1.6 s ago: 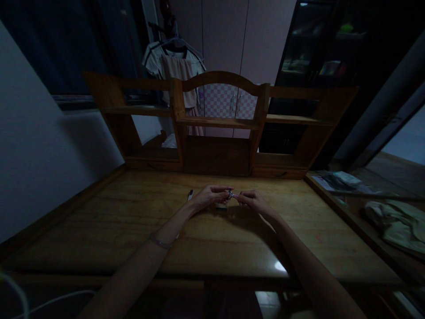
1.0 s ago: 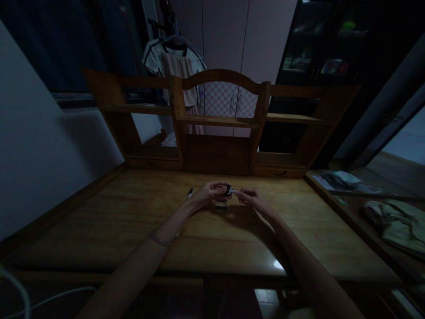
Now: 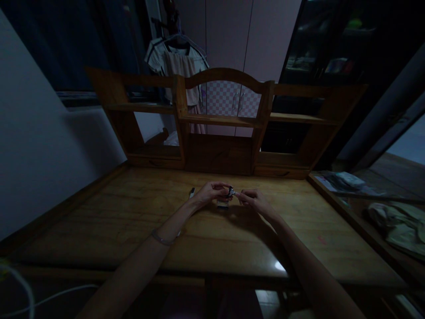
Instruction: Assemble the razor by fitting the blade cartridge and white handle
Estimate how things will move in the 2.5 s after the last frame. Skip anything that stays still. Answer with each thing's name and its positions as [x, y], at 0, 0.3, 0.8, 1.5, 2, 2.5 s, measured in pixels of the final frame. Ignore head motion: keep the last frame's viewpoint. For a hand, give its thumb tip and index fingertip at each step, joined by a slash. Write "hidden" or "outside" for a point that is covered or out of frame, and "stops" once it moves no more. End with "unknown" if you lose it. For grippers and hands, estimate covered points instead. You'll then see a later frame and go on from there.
dark razor handle with metal neck: [240, 195] [241, 196] [242, 196] [253, 189] [297, 204] [334, 221]
long white toothbrush-like handle: [190, 198] [190, 198] [190, 198] [189, 204] [229, 230] [302, 228]
black razor blade cartridge: [230, 191] [231, 192] [233, 191] [248, 179] [286, 192] [323, 212]
small clear tray of spare cartridges: [223, 206] [223, 206] [223, 206] [223, 206] [236, 208] [299, 212]
left hand: [228, 191]/[231, 187] [229, 191]/[231, 187] [230, 192]/[232, 188] [190, 215]/[192, 211] [229, 230]/[234, 227] [304, 229]/[305, 224]
right hand: [238, 194]/[243, 204] [238, 194]/[239, 203] [240, 195]/[240, 204] [250, 185]/[248, 189] [294, 204]/[290, 207] [327, 217]/[329, 220]

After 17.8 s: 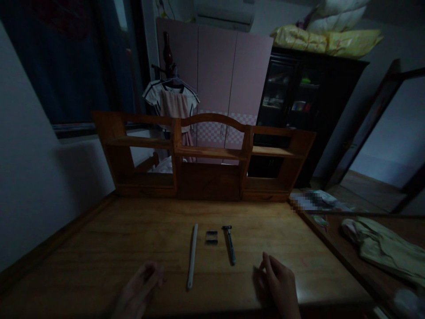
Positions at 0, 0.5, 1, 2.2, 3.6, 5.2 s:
dark razor handle with metal neck: [230, 246] [230, 246] [230, 246] [230, 246] [230, 246] [222, 218]
black razor blade cartridge: [227, 228] [227, 228] [227, 228] [227, 228] [226, 228] [214, 212]
left hand: [162, 274]/[156, 270] [164, 273]/[159, 269] [163, 273]/[159, 268] [163, 273]/[160, 272] [175, 260]/[180, 255] [213, 212]/[215, 212]
right hand: [266, 258]/[263, 273] [265, 257]/[263, 271] [265, 258]/[262, 271] [265, 257]/[262, 272] [230, 226]/[232, 236] [221, 215]/[221, 221]

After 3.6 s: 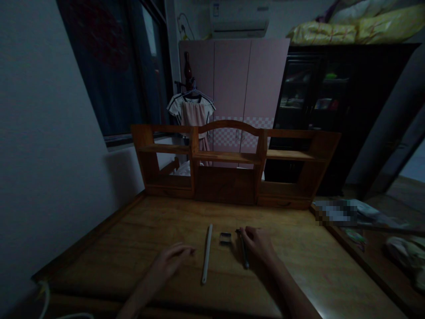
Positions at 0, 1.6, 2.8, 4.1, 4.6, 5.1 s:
dark razor handle with metal neck: [243, 249] [235, 221] [250, 211] [251, 212] [248, 212] [244, 208]
long white toothbrush-like handle: [207, 253] [207, 253] [207, 253] [210, 252] [209, 221] [208, 195]
black razor blade cartridge: [239, 230] [228, 214] [228, 222] [228, 238] stops
left hand: [191, 254]/[196, 250] [226, 214]/[229, 215] [229, 220]/[228, 221] [214, 242]/[211, 240] unknown
right hand: [243, 229]/[245, 240] [233, 217]/[234, 223] [249, 206]/[247, 215] [250, 212]/[250, 207] [248, 211]/[245, 210] [244, 211]/[242, 209]

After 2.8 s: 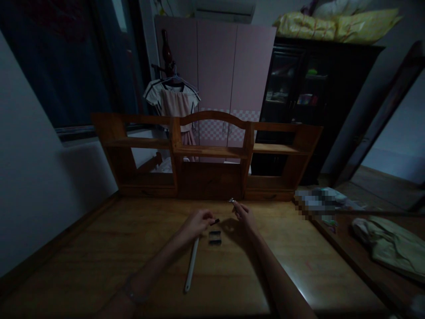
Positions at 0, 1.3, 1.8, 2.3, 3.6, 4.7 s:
dark razor handle with metal neck: [238, 207] [239, 208] [236, 208] [232, 205] [230, 210] [229, 211]
long white toothbrush-like handle: [193, 261] [194, 257] [193, 223] [192, 194] [205, 205] [206, 208]
black razor blade cartridge: [215, 222] [215, 237] stops
left hand: [215, 220]/[215, 220] [200, 244]/[196, 242] unknown
right hand: [236, 203]/[235, 212] [237, 208]/[237, 203] [236, 208]/[233, 206] [231, 208]/[229, 206] [230, 214]/[229, 211] [230, 214]/[230, 211]

